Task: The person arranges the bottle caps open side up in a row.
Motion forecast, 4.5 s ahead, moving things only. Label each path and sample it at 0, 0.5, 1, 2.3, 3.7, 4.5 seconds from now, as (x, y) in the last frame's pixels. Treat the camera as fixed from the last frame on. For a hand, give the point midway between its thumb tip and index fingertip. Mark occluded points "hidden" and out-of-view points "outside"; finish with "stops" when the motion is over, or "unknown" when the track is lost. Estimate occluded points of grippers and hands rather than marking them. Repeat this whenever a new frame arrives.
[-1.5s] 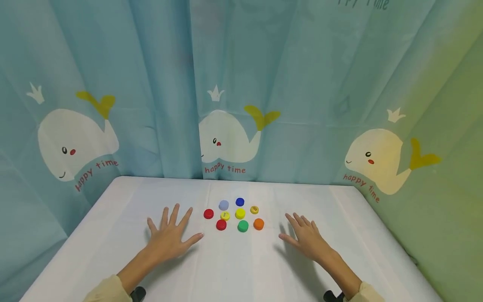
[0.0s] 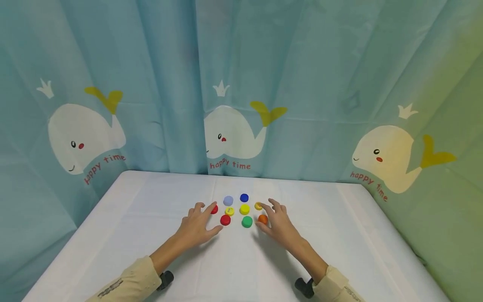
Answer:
right hand: (258, 215) (245, 218) (238, 220) (227, 222) (224, 225) (229, 216)

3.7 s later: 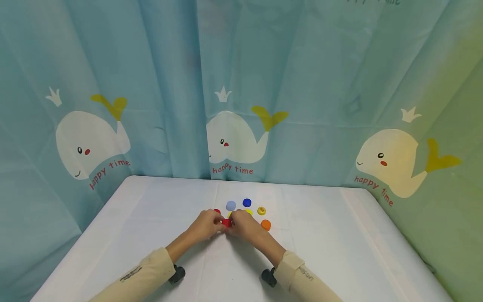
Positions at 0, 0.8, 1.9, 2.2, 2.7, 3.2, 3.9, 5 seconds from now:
red bottle cap: (226, 223) (227, 219) (231, 236) (227, 245) (220, 253) (218, 258) stops
left hand: (226, 227) (228, 223) (229, 240) (227, 248) (219, 256) (216, 262) (215, 261) (210, 217)
right hand: (227, 229) (231, 220) (233, 240) (229, 247) (222, 256) (219, 263) (221, 263) (223, 216)

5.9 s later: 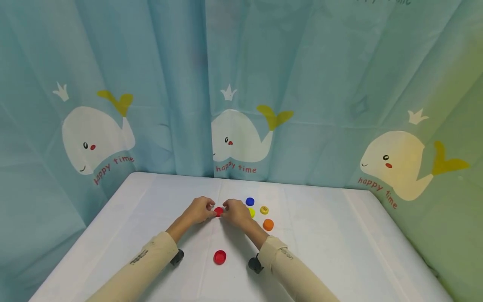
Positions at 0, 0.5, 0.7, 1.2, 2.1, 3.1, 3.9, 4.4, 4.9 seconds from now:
red bottle cap: (219, 212) (218, 211) (218, 210) (219, 205) (222, 209) (238, 223) (239, 238) (237, 243) (236, 249)
left hand: (215, 211) (215, 214) (215, 213) (214, 205) (220, 204) (236, 226) (237, 240) (234, 244) (233, 251)
right hand: (221, 212) (219, 215) (219, 214) (219, 209) (222, 211) (240, 227) (238, 240) (237, 245) (236, 254)

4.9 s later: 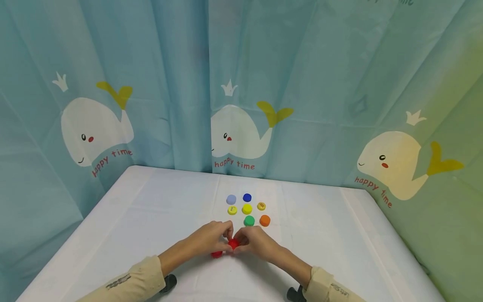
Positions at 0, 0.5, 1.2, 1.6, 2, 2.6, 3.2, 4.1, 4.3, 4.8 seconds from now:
left hand: (230, 246) (229, 248) (230, 250) (230, 250) (227, 242) (226, 215) (225, 203) (230, 210) stops
right hand: (233, 249) (231, 252) (231, 253) (231, 252) (238, 249) (240, 221) (236, 206) (234, 211) stops

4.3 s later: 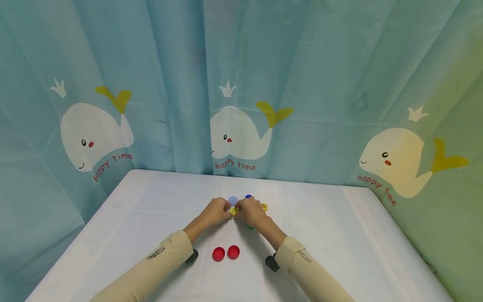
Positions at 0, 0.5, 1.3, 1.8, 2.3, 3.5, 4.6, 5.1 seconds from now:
yellow bottle cap with printed top: (233, 211) (233, 211) (233, 209) (236, 210) (240, 219) (249, 230) (251, 243) (249, 249)
left hand: (231, 215) (232, 215) (232, 211) (234, 210) (239, 221) (247, 234) (247, 240) (243, 247)
right hand: (235, 213) (233, 215) (234, 211) (236, 213) (241, 223) (248, 232) (251, 247) (250, 251)

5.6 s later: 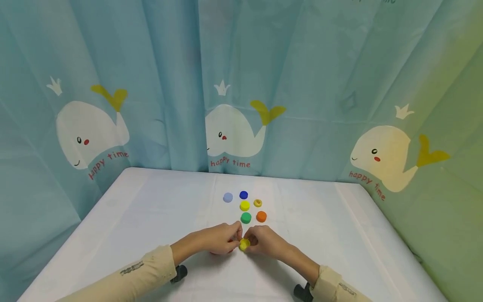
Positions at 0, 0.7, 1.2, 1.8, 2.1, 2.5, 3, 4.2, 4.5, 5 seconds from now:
left hand: (239, 244) (239, 245) (237, 240) (225, 216) (223, 212) (222, 204) (222, 197) (225, 201) (224, 200) (229, 200)
right hand: (245, 246) (244, 247) (246, 245) (248, 223) (246, 214) (239, 206) (235, 198) (228, 199) (230, 199) (234, 201)

